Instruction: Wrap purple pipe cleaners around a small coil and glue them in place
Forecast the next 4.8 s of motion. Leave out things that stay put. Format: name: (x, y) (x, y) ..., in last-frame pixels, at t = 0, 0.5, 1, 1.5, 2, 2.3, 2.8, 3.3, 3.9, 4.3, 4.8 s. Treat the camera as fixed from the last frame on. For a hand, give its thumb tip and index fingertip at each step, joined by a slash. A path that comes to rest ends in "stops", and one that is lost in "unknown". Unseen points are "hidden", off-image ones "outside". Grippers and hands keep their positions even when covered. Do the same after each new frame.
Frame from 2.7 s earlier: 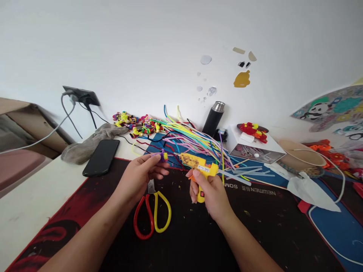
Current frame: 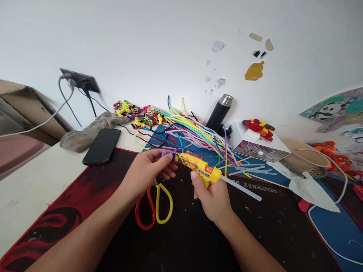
right hand: (190, 170)/(188, 183) (191, 171)/(189, 184) (192, 172)/(198, 195) (192, 171)/(196, 192) (194, 170)/(191, 183) (193, 171)/(192, 186) (190, 171)/(187, 179) (193, 172)/(192, 188) (191, 173)/(188, 187) (191, 172)/(186, 184) (190, 173)/(186, 185)

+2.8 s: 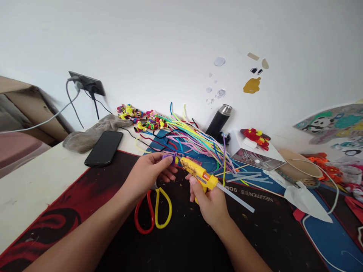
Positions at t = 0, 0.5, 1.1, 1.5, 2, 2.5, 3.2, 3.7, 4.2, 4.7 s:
right hand: (191, 176)/(187, 184) (194, 177)/(191, 193) (191, 178)/(188, 192) (192, 177)/(186, 189) (190, 178)/(186, 190) (191, 178)/(186, 189) (191, 179)/(187, 190) (192, 178)/(188, 191) (192, 178)/(187, 191) (193, 176)/(194, 199)

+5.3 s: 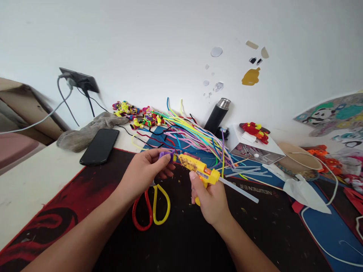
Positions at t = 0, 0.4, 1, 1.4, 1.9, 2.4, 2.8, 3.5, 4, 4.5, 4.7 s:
purple and yellow pipe cleaner coil: (167, 156) (167, 157) (165, 157) (156, 146) (161, 150) (172, 158) (179, 167) (180, 171) stops
yellow hot glue gun: (198, 169) (198, 169) (197, 170) (190, 174) (176, 184) (175, 191) stops
left hand: (177, 154)/(174, 158) (176, 154)/(174, 157) (173, 156)/(170, 155) (158, 145)/(159, 148) (168, 148)/(167, 154) (176, 156)/(171, 164) (185, 167)/(177, 175) (188, 172)/(179, 180) stops
right hand: (190, 171)/(194, 192) (189, 171)/(195, 193) (187, 171)/(191, 192) (181, 176)/(183, 182) (178, 191)/(179, 187) (178, 182)/(176, 174) (181, 177)/(182, 161) (182, 177)/(179, 165) (183, 177)/(180, 168) stops

